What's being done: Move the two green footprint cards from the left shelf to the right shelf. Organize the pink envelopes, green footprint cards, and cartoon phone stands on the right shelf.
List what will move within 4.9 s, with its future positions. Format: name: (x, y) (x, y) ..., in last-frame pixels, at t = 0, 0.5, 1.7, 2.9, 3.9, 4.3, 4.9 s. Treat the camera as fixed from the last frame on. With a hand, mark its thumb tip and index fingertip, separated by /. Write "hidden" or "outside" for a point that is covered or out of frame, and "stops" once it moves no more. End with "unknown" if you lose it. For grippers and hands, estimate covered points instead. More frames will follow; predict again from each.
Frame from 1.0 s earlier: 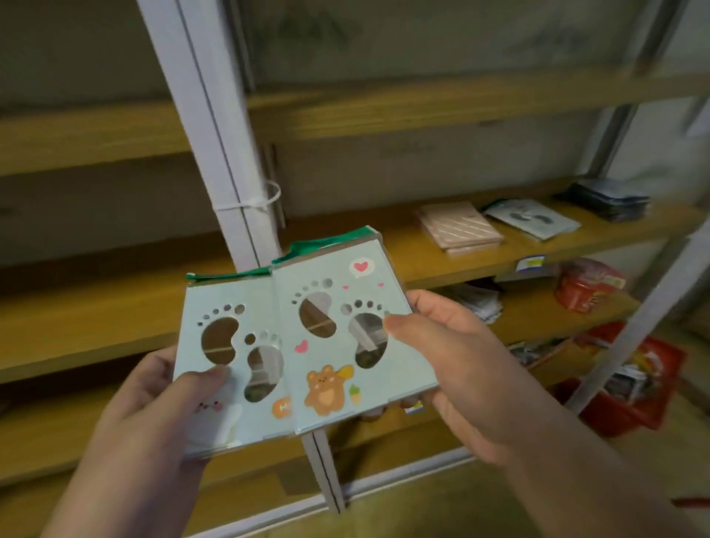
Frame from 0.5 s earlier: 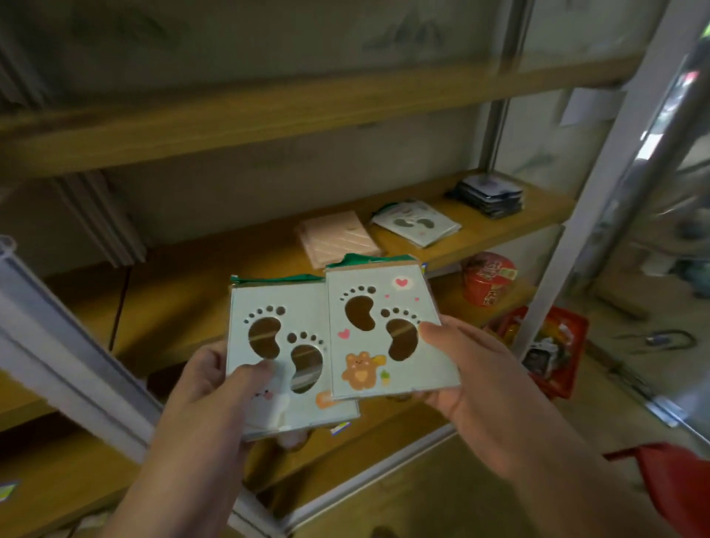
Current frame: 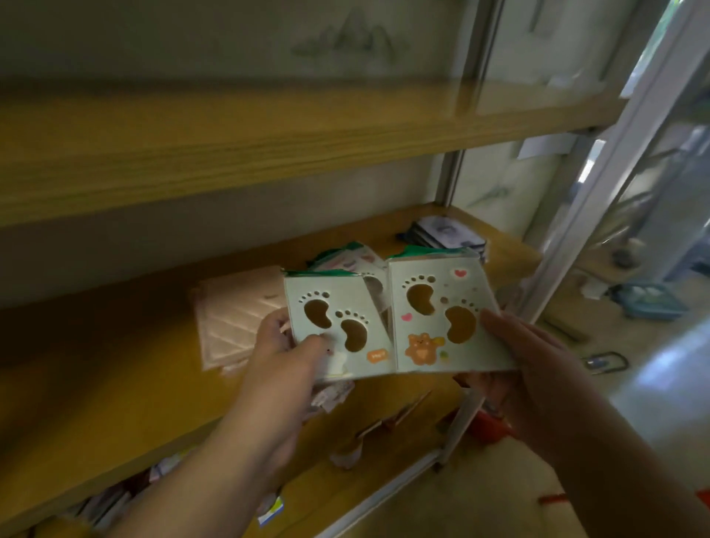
green footprint card: (336, 325) (354, 273) (339, 279) hidden hidden hidden hidden
green footprint card with bear: (446, 312) (447, 259) (359, 272) stops
stack of pink quilted envelopes: (242, 316) (242, 316) (242, 316) (248, 302) (218, 301) (222, 301) (210, 334)
left hand: (329, 340)/(311, 308) (362, 278)/(340, 255) (357, 292)/(311, 272) (260, 329)/(250, 328) (203, 331)/(163, 279) (210, 335)/(167, 279) (190, 336)/(174, 342)
right hand: (486, 320)/(465, 317) (478, 250)/(466, 252) (380, 260)/(373, 265) (256, 320)/(265, 294) (228, 308)/(233, 276) (230, 321)/(239, 272) (206, 318)/(228, 327)

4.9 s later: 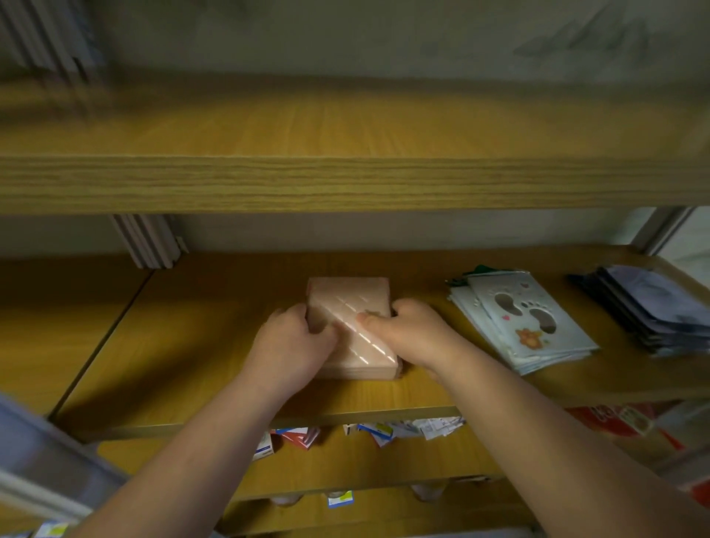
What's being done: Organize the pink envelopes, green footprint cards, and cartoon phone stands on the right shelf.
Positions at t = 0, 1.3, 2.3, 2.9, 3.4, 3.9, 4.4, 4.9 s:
green footprint card with bear: (527, 313) (531, 309) (516, 299) (531, 299) (511, 316) stops
stack of green footprint cards: (521, 321) (526, 317) (514, 305) (524, 319) (504, 323) stops
stack of cartoon phone stands: (649, 306) (649, 306) (649, 306) (649, 306) (641, 304) (660, 306) (668, 285) (665, 287)
left hand: (339, 324)/(322, 323) (529, 302)/(501, 300) (517, 298)/(486, 286) (560, 295)/(521, 263) (676, 310)/(694, 308) (708, 300)/(685, 302) outside/(685, 265) outside/(680, 272)
right hand: (356, 312)/(369, 324) (553, 330)/(554, 304) (534, 299)/(535, 296) (600, 291)/(598, 273) (690, 303)/(680, 316) outside outside outside

